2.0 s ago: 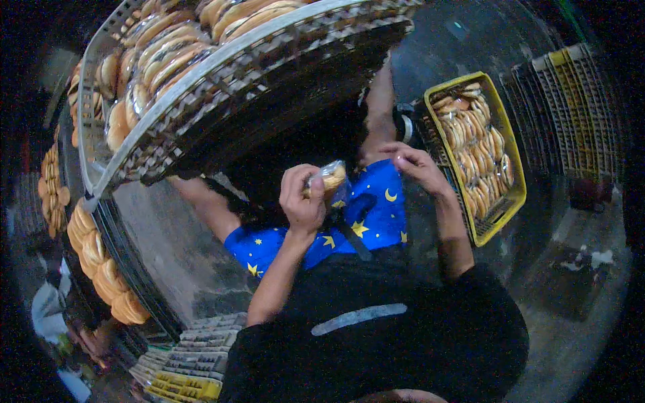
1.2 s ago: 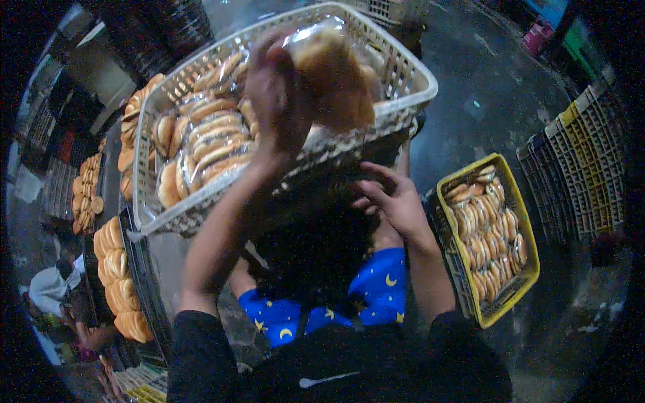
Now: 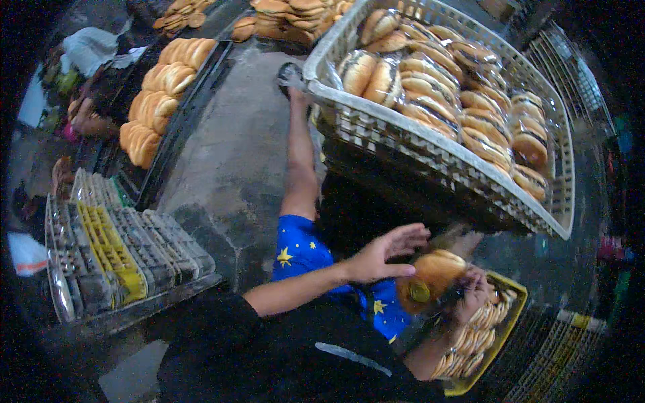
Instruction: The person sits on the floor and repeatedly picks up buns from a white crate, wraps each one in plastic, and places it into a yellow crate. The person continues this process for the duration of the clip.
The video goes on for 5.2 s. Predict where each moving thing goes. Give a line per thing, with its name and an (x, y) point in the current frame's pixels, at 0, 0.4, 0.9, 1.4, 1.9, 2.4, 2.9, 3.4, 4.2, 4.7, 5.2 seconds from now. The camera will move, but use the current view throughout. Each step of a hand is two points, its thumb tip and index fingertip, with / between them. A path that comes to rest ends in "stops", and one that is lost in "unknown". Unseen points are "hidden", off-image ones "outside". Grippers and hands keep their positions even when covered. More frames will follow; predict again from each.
bun in clear plastic bag: (431, 279) (404, 266) (408, 268) (385, 263) (438, 259) (440, 271) (462, 274) (506, 220) (538, 165) hidden hidden
left hand: (414, 271)/(423, 226) (411, 264)/(420, 235) (422, 244)/(417, 233) (403, 233)/(394, 229) (441, 250)/(438, 242) (440, 249)/(435, 244) (458, 270)/(457, 257) (518, 207)/(506, 194) (555, 170)/(550, 161) (531, 201)/(531, 184) (546, 191)/(536, 166)
right hand: (477, 274)/(464, 277) (430, 238)/(419, 240) (431, 236)/(434, 229) (415, 240)/(420, 228) (432, 254)/(455, 246) (435, 287)/(435, 292) (479, 291)/(470, 280) (507, 214)/(495, 202) (568, 139)/(570, 136) (547, 150)/(549, 149) (578, 223)/(582, 197)

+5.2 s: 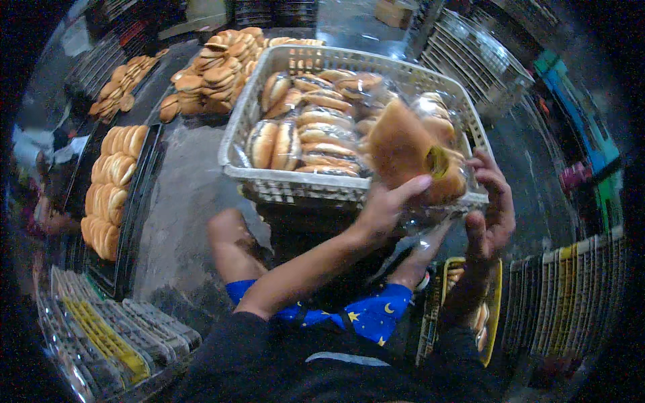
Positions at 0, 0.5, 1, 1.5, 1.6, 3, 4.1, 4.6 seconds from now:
bun in clear plastic bag: (411, 156) (383, 252) (351, 262) (359, 283) (348, 273) (381, 260) (449, 152) (451, 149)
left hand: (430, 184)/(426, 163) (347, 283)/(354, 237) (356, 268)/(355, 246) (351, 249)/(348, 231) (343, 247)/(344, 229) (371, 236)/(371, 240) (454, 121)/(439, 109) (441, 156)/(443, 142)
right hand: (465, 196)/(469, 171) (416, 258)/(408, 265) (371, 247)/(368, 239) (362, 241)/(365, 241) (354, 246)/(353, 239) (406, 305)/(409, 309) (442, 198)/(448, 181) (438, 125)/(439, 118)

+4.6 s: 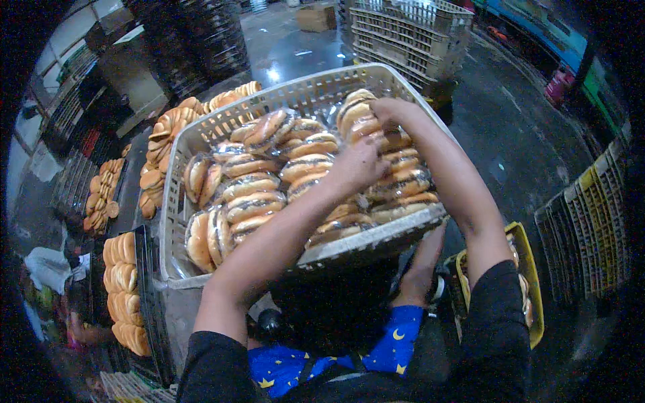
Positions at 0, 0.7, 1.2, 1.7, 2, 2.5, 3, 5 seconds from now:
bun in clear plastic bag: hidden (369, 295) (332, 338) (326, 342) (318, 330) (319, 332) (369, 311) hidden
left hand: (386, 164)/(383, 145) (375, 331)/(366, 274) (317, 335)/(325, 301) (318, 310)/(321, 305) (302, 304)/(295, 290) (317, 295)/(317, 295) (359, 300)/(355, 289) (373, 116)/(371, 88)
right hand: (378, 122)/(378, 112) (401, 293)/(398, 288) (346, 310)/(333, 310) (324, 312)/(323, 307) (307, 306)/(307, 299) (325, 318)/(331, 306) (436, 293)/(448, 297) (463, 152)/(417, 148)

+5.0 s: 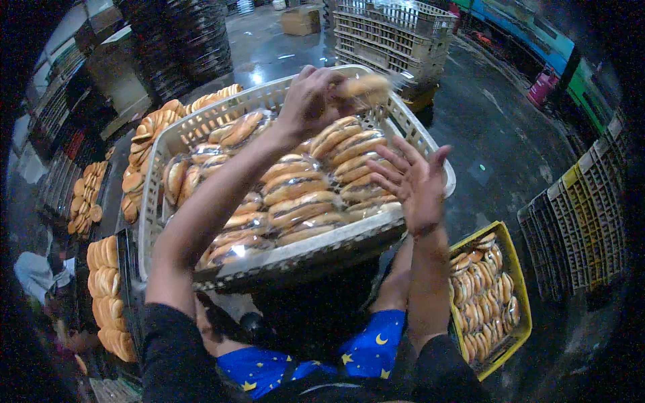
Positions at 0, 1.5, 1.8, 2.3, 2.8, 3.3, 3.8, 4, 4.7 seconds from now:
bun in clear plastic bag: (363, 91) (285, 350) (293, 347) (295, 332) (313, 333) (336, 317) (330, 314) (327, 324) (343, 99)
left hand: (348, 112)/(346, 84) (281, 334)/(281, 324) (282, 318)/(278, 312) (286, 316)/(287, 305) (310, 316)/(316, 305) (311, 300)/(318, 296) (321, 318)/(319, 302) (315, 338)/(312, 313) (352, 75)/(347, 62)
right hand: (438, 145)/(392, 143) (285, 324)/(285, 314) (287, 312)/(288, 307) (296, 314)/(292, 305) (313, 323)/(333, 302) (422, 296)/(422, 301) (369, 319)/(366, 312) (323, 304)/(333, 293) (373, 281)/(363, 269)

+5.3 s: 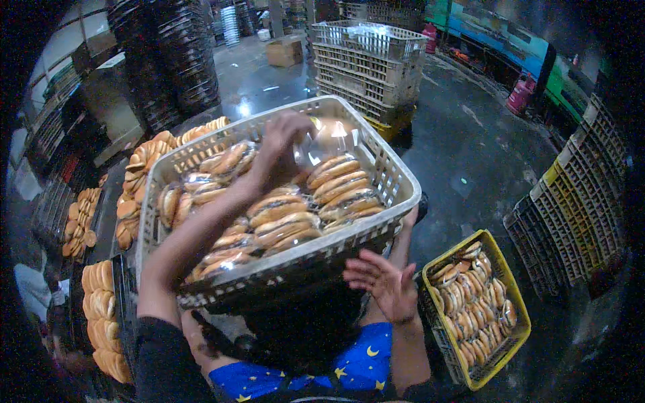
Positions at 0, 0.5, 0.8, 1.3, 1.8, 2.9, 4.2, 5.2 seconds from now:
white plastic crate of wrapped buns: (274, 201) (274, 201) (274, 201) (274, 201) (274, 201) (274, 201) (274, 201) (331, 234)
bun in clear plastic bag: (329, 139) (288, 371) (278, 385) (261, 385) (245, 378) (320, 342) (276, 270) hidden
left hand: (310, 152)/(311, 130) (297, 386)/(272, 341) (252, 376)/(273, 342) (258, 367)/(260, 359) (229, 348)/(225, 337) (294, 339)/(296, 323) (231, 252)/(242, 240) (257, 270)/(269, 263)
right hand: (404, 268)/(366, 257) (310, 353)/(315, 343) (307, 372)/(305, 376) (265, 367)/(267, 355) (228, 347)/(229, 341) (409, 313)/(421, 311) (296, 295)/(301, 278) (474, 271)/(472, 245)

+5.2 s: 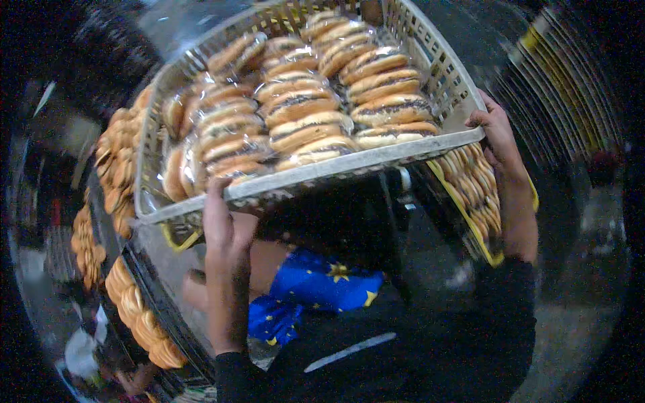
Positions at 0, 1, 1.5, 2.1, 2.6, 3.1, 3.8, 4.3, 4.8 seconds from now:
white plastic crate of wrapped buns: (297, 111) (485, 176) (493, 169) (478, 173) stops
yellow plastic crate of wrapped buns: (181, 237) (181, 237) (181, 237) (258, 127) (236, 129) (230, 127) (171, 204) stops
bun in clear plastic bag: hidden hidden hidden hidden (191, 198) (191, 198) (252, 239) (279, 270) (281, 272)
left hand: (223, 169)/(235, 158) (467, 184)/(454, 177) (457, 169)/(453, 148) (182, 194)/(168, 195) (170, 200)/(169, 208) (174, 201)/(172, 201) (239, 265)/(224, 239) (237, 274)/(234, 244) (247, 254)/(248, 252)
right hand: (466, 118)/(458, 92) (504, 285)/(511, 283) (515, 259)/(521, 256) (459, 169)/(468, 175) (368, 90)/(365, 88) (393, 185)/(408, 162) (249, 228)/(256, 224) (255, 245)/(256, 250) (242, 257)/(240, 250)

